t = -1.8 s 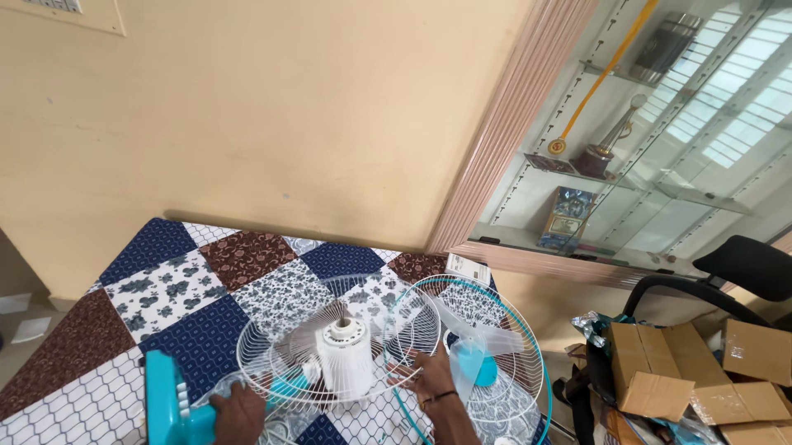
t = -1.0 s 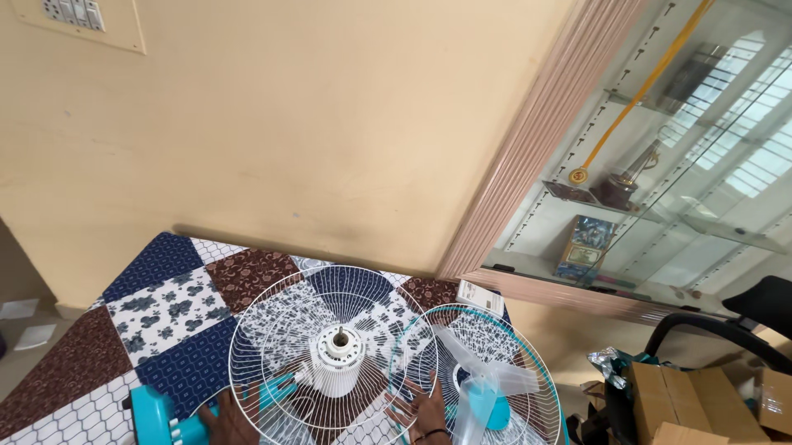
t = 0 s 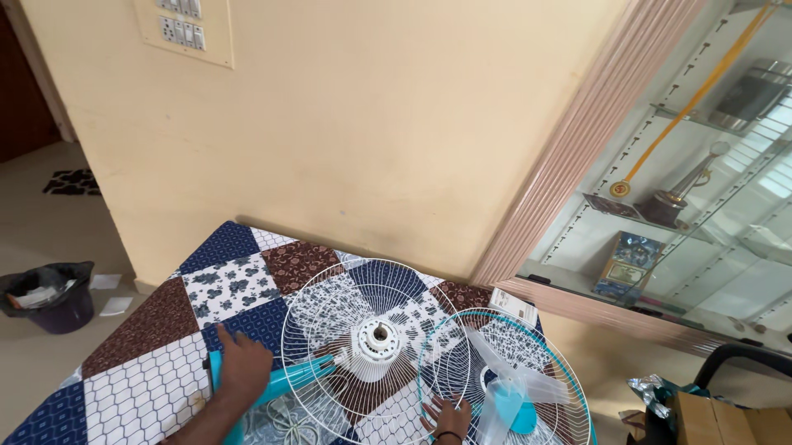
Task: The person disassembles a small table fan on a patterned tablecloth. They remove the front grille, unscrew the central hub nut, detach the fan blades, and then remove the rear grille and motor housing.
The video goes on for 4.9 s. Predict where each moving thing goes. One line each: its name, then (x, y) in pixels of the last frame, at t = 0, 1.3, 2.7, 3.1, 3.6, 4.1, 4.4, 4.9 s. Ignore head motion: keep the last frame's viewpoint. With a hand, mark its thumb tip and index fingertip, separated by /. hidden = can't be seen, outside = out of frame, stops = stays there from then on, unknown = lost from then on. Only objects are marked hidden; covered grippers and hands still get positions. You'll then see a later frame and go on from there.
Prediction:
teal table fan with white rear grille: (340, 360) (342, 356) (346, 362) (346, 362) (341, 360) (327, 362) (322, 359) (331, 358)
left hand: (257, 362)/(254, 359) (280, 397)/(278, 355) (289, 406)/(281, 370) (290, 413)/(282, 369) (285, 394)/(255, 397) (266, 389)/(262, 412) outside/(275, 397) outside/(274, 409)
right hand: (443, 401)/(456, 395) (447, 405)/(446, 405) (447, 406)/(447, 406) (443, 403)/(445, 409) (434, 415)/(456, 419) (414, 423)/(454, 442) (378, 442)/outside (403, 429)/(402, 434)

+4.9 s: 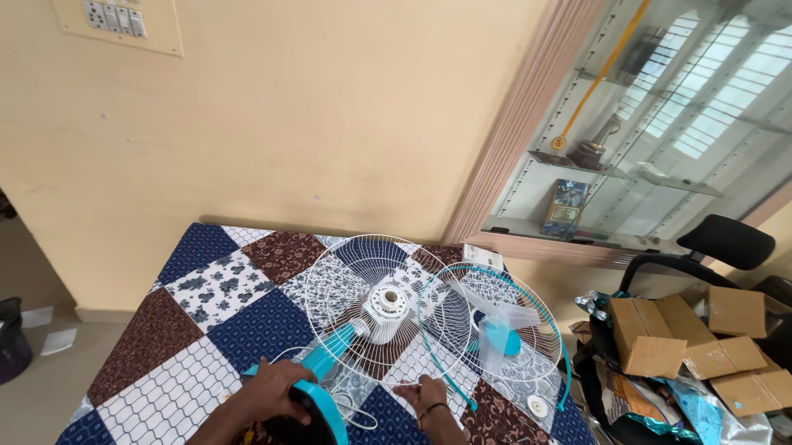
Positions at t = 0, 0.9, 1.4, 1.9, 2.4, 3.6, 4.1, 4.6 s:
teal table fan with white rear grille: (358, 328) (364, 307) (366, 302) (354, 310) (348, 313) stops
yellow-handled screwdriver: (250, 434) (250, 434) (250, 434) (250, 434) (247, 431) (242, 417) (358, 394) (406, 426)
left hand: (307, 425)/(314, 385) (355, 373)/(344, 359) (357, 372)/(346, 359) (345, 377)/(330, 355) (290, 437)/(274, 414) (256, 421)/(239, 399) (360, 418)/(355, 395) (379, 414)/(382, 385)
right hand: (421, 376)/(419, 381) (432, 297)/(428, 303) (429, 300)/(436, 298) (447, 360)/(443, 356) (417, 387)/(410, 383) (394, 423)/(389, 417) (379, 417)/(373, 410) (405, 414)/(396, 412)

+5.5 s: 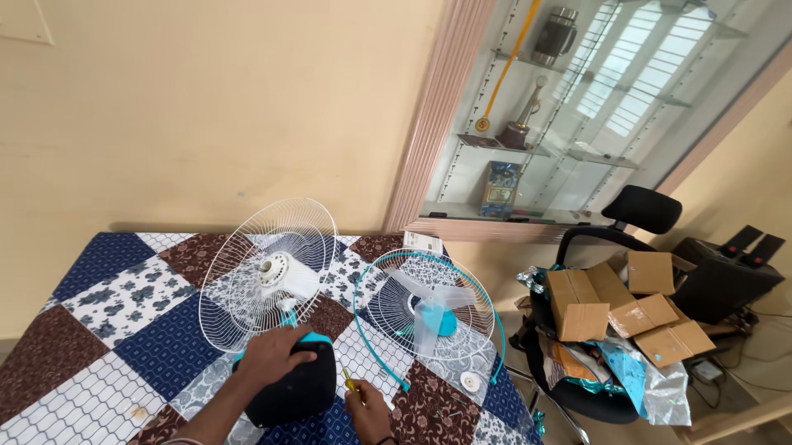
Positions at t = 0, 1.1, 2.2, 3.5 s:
yellow-handled screwdriver: (351, 386) (346, 382) (336, 378) (326, 371)
right hand: (348, 393)/(346, 387) (349, 392)/(348, 381) (338, 389)/(338, 370) (333, 378)/(319, 375)

